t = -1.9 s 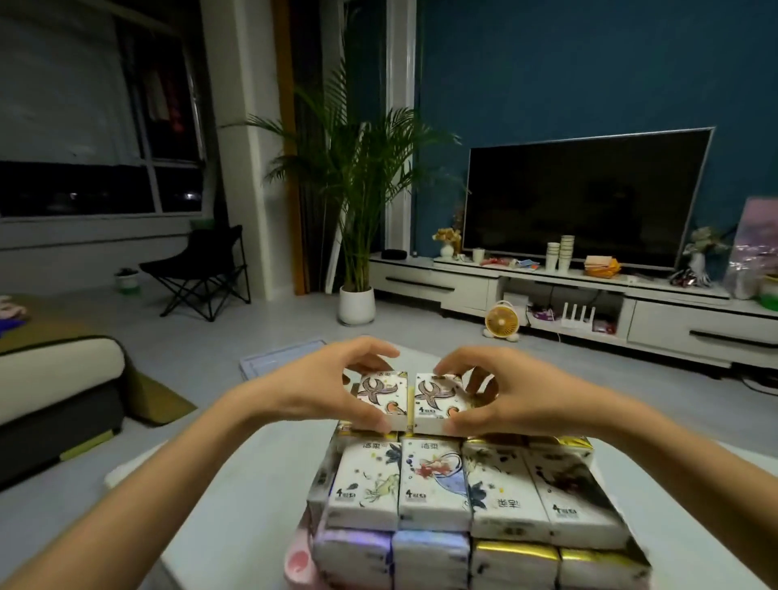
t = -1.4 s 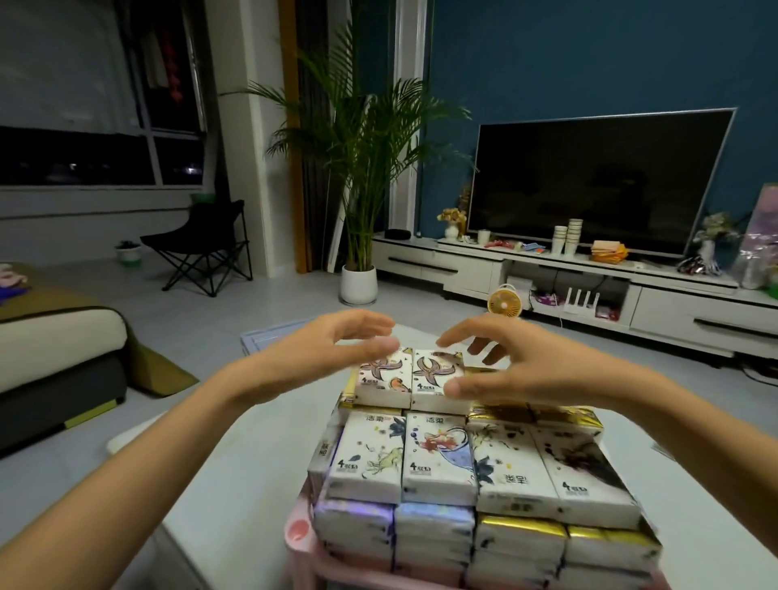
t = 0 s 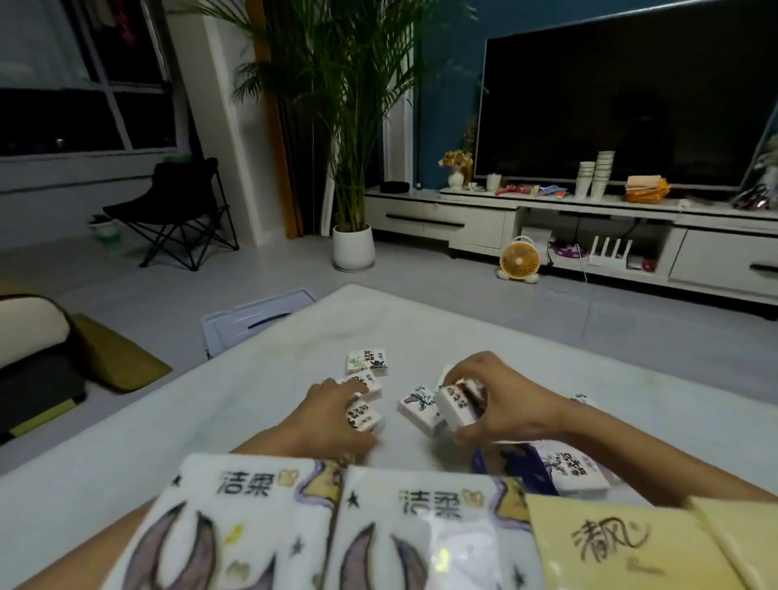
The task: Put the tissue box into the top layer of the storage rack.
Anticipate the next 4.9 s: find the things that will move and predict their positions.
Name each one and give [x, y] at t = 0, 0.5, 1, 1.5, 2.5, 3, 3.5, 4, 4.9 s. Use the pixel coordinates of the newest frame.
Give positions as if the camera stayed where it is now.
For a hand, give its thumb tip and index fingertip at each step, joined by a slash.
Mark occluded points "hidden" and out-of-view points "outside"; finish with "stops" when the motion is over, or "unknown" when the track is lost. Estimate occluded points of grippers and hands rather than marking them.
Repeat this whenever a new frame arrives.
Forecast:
white tissue pack with green floral print: [361, 416] [326, 237] hidden hidden hidden hidden hidden hidden hidden
white tissue pack with blue teacup print: [458, 406] [656, 318] outside outside outside stops
white tissue pack with purple vase print: [421, 408] [421, 408] [421, 408] [421, 408] [421, 408] [421, 408] [432, 412] [372, 390] hidden
white tissue pack with blue teacup print: [488, 391] [488, 391] [488, 391] [488, 391] [488, 391] [488, 391] [481, 391] [499, 344] hidden
left hand: [383, 431]/[371, 383] [429, 164]/[373, 247] outside [558, 193]/[455, 276] [186, 299]/[301, 336] [330, 374]/[338, 371] [404, 425]/[431, 382] [382, 406]/[363, 385] unknown
right hand: [453, 432]/[439, 383] [776, 465]/[636, 221] unknown

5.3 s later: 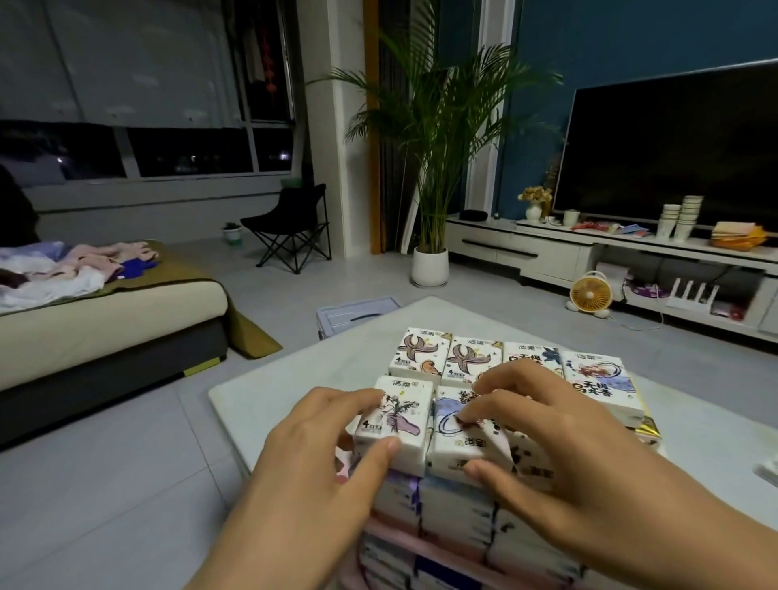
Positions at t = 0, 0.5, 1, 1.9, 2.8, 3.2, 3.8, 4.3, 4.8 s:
white tissue pack with purple vase print: [396, 420] [404, 408] [394, 401] stops
white tissue pack with purple vase print: [579, 431] [579, 431] [579, 431] [579, 431] [579, 431] [579, 431] [647, 493] outside outside
white tissue pack with purple vase print: [615, 430] [615, 430] [615, 430] [615, 430] [615, 430] [615, 430] [714, 493] outside outside
left hand: [399, 432]/[401, 384] [394, 407]/[401, 394] [385, 313]/[403, 321] [401, 313]/[419, 323] outside [687, 553]/[658, 511] [670, 543]/[629, 487] outside outside
right hand: [465, 475]/[442, 429] [459, 463]/[449, 438] [601, 361]/[584, 302] [564, 408]/[537, 330] outside/[773, 544] [611, 464]/[620, 419] [660, 512]/[635, 468] outside outside

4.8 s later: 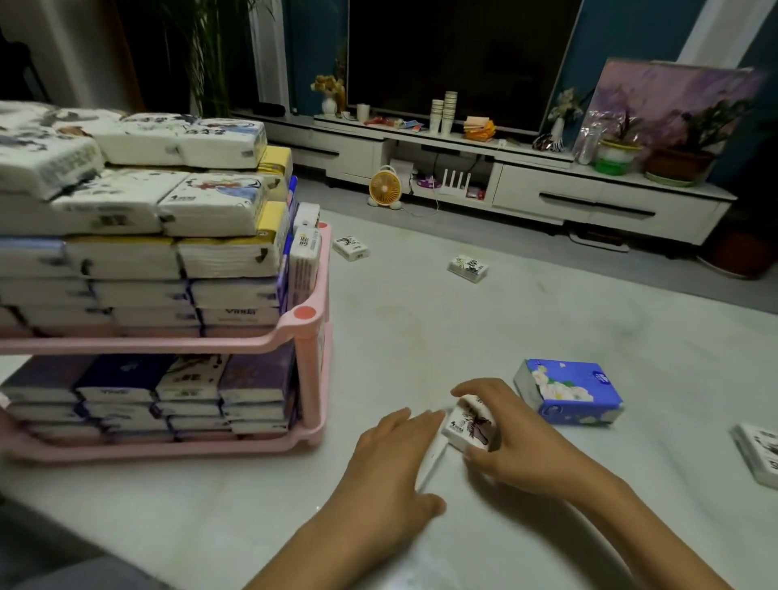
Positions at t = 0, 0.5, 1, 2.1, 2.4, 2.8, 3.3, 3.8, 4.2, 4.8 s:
white tissue pack with purple vase print: [430, 456] [399, 505] outside [98, 153] stops
white tissue pack with purple vase print: [469, 425] [453, 413] [281, 153] [192, 148] [199, 160] stops
left hand: [452, 485]/[451, 386] [405, 537]/[412, 453] [45, 193]/[93, 28] outside [28, 131]/[86, 36] [77, 154]/[87, 15] [132, 170]/[129, 43] outside outside/[36, 112] outside/[34, 120]
right hand: [460, 442]/[444, 393] [455, 454]/[434, 361] [266, 215]/[244, 89] [145, 151]/[144, 102] [167, 59]/[173, 46] [147, 46]/[168, 57] [112, 93]/[160, 115] [229, 42]/[258, 74] [228, 101]/[219, 162] [228, 99]/[209, 151]

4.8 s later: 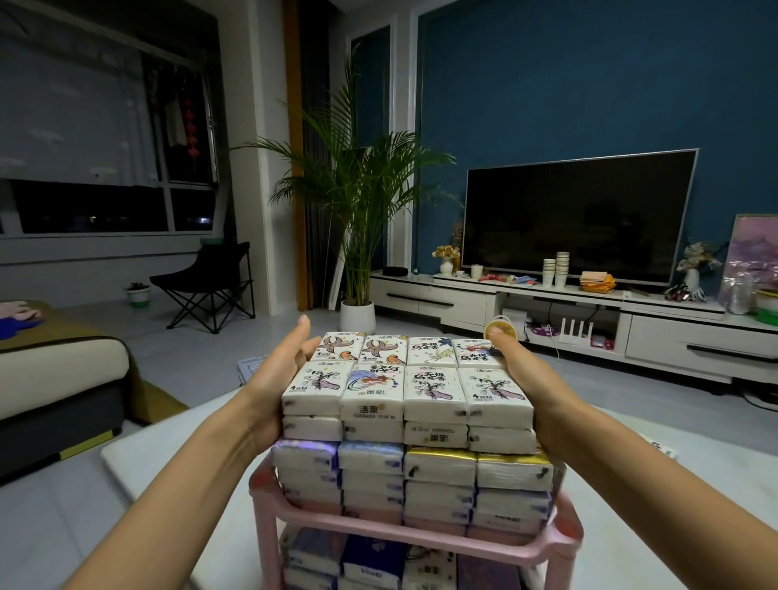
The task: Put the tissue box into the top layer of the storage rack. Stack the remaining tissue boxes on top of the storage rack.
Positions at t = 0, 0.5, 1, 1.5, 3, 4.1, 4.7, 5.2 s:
pink two-tier storage rack: [407, 533] [407, 533] [407, 533] [407, 533] [369, 529] [261, 416] [264, 410] [264, 404]
left hand: [318, 317]/[355, 346] [326, 337]/[352, 356] [384, 417]/[379, 331] [370, 414]/[375, 339] [231, 368]/[264, 427] [157, 337]/[190, 373] [143, 364]/[159, 385] [399, 453]/[395, 435]
right hand: [485, 335]/[463, 367] [483, 321]/[485, 312] [437, 325]/[438, 305] [416, 346]/[416, 341] [466, 376]/[446, 406] [332, 307]/[323, 339] [360, 329]/[344, 354] [415, 439]/[396, 428]

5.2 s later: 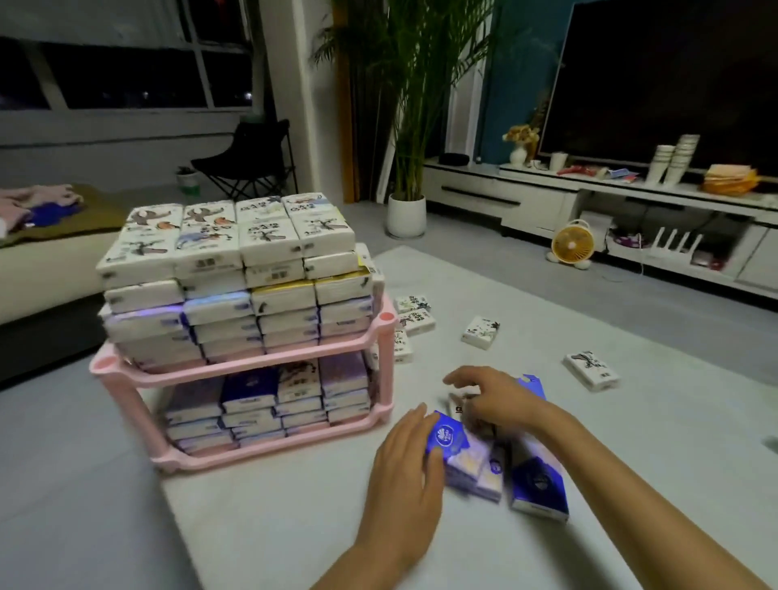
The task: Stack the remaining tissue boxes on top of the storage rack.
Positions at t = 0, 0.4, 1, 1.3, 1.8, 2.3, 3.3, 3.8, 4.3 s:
white tissue pack with green floral print: [463, 405] [469, 421] [430, 440] [402, 436] [392, 443] [370, 494] [150, 199] [155, 206] [155, 206]
white tissue pack with brown print: [399, 346] [399, 346] [399, 346] [399, 346] [411, 363] [430, 430] [210, 186] [206, 198] [208, 202]
blue and lilac floral tissue pack: [457, 445] [454, 487] [453, 523] stops
left hand: [446, 442]/[441, 407] [443, 459]/[430, 408] [438, 438]/[431, 429] [412, 427]/[401, 418] [397, 440]/[385, 420] [389, 513]/[355, 436] [147, 212]/[156, 166] [136, 192]/[149, 161] [138, 177]/[197, 215]
right hand: [467, 401]/[443, 380] [467, 432]/[445, 388] [430, 424]/[431, 411] [423, 367]/[407, 333] [406, 381]/[411, 358] [434, 453]/[429, 410] [209, 214]/[206, 169] [185, 203]/[199, 159] [306, 166]/[321, 192]

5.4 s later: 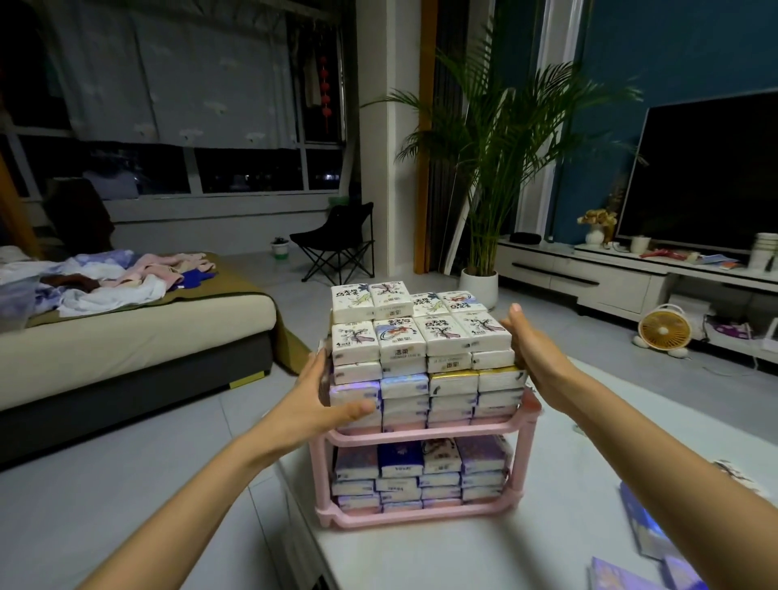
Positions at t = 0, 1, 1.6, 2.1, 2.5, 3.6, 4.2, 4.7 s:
white starfish tissue pack: hidden hidden hidden [486, 409] [544, 452] [639, 523] [411, 284] [437, 265]
white tissue pack with black lettering: [527, 404] [527, 404] [527, 404] [527, 404] [544, 406] [618, 414] [451, 292] [439, 296]
left hand: [382, 408]/[359, 335] [468, 473]/[480, 438] [583, 509]/[579, 492] [568, 512]/[584, 493] [576, 506]/[587, 485] [644, 549]/[663, 487] [405, 314]/[445, 257] [423, 271]/[465, 231]
right hand: [508, 305]/[485, 323] [591, 341]/[560, 360] [542, 420]/[543, 399] [475, 414]/[469, 397] [534, 449]/[524, 430] [630, 451]/[601, 389] [446, 306]/[434, 278] [452, 268]/[436, 220]

